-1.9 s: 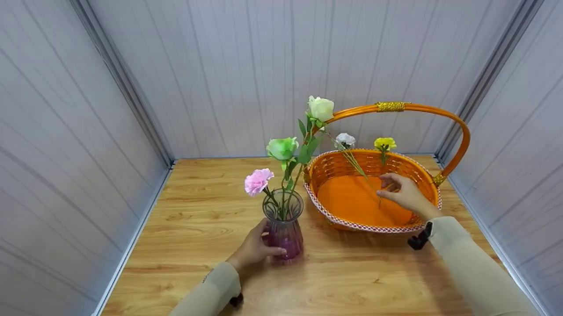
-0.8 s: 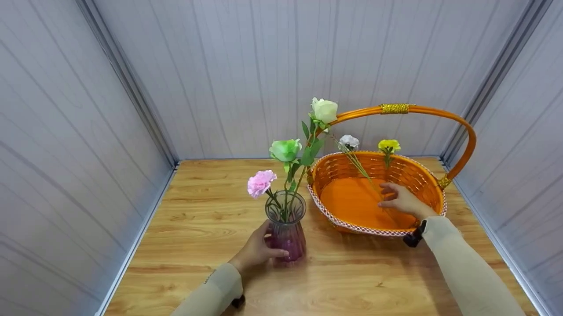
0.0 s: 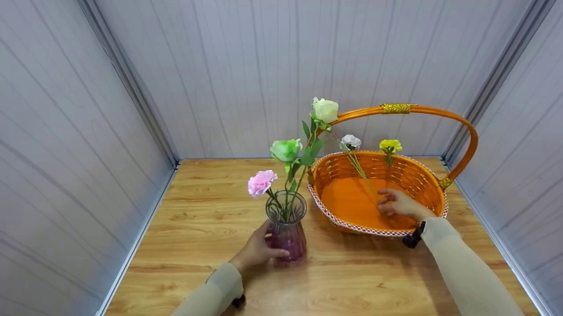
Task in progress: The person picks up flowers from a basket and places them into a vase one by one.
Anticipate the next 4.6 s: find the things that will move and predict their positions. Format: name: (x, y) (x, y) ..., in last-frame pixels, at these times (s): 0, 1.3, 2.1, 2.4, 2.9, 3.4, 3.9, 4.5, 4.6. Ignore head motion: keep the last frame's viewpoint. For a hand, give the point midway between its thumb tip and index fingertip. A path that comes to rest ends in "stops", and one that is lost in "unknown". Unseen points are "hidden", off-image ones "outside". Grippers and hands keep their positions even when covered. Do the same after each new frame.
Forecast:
white flower with bud: (358, 163) (358, 164) (372, 156) (383, 156) (377, 157) (377, 157) (386, 161) (407, 171) (409, 172)
right hand: (375, 198) (373, 193) (373, 191) (376, 191) (371, 194) (365, 198) (356, 201) (350, 204) (349, 204)

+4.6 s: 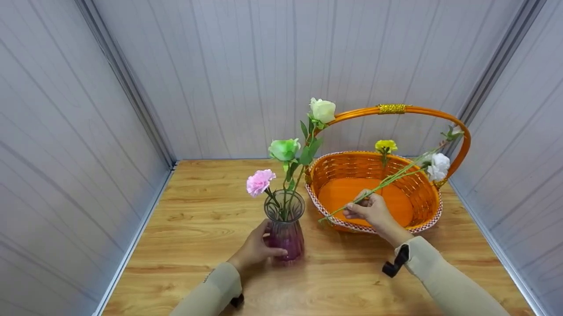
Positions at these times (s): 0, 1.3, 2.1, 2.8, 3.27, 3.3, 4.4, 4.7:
white flower with bud: (405, 171) (412, 156) (399, 141) (366, 129) (358, 136) (358, 136) (341, 146) (326, 151)
right hand: (346, 202) (344, 196) (332, 184) (315, 185) (311, 184) (311, 183) (303, 187) (298, 194)

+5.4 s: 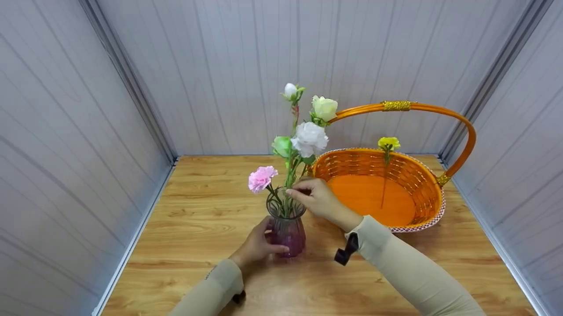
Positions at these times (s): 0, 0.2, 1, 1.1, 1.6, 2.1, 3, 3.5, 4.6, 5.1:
white flower with bud: (296, 153) (284, 162) (288, 171) stops
right hand: (284, 192) (284, 191) (308, 189) (312, 188) (329, 186) (345, 185) (370, 188) (380, 183) (382, 156) (380, 151)

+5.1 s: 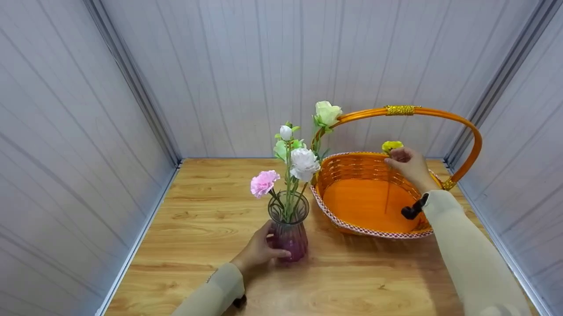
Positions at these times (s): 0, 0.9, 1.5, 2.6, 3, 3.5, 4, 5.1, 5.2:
yellow carnation: (391, 165) (391, 165) (391, 164) (392, 163) (399, 159) (399, 157) (395, 158) (386, 164) (385, 164)
right hand: (384, 156) (392, 168) (389, 175) (383, 181) (387, 177) (389, 174) (384, 176) (363, 185) (362, 186)

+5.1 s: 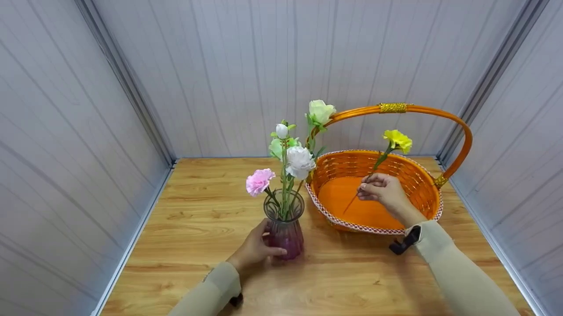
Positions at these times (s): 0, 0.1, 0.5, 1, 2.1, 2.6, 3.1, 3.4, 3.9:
yellow carnation: (380, 161) (379, 161) (374, 162) (369, 161) (336, 167) (305, 184) (295, 204) (285, 208) (275, 221)
right hand: (358, 183) (356, 183) (350, 186) (341, 183) (308, 189) (293, 204) (286, 207) stops

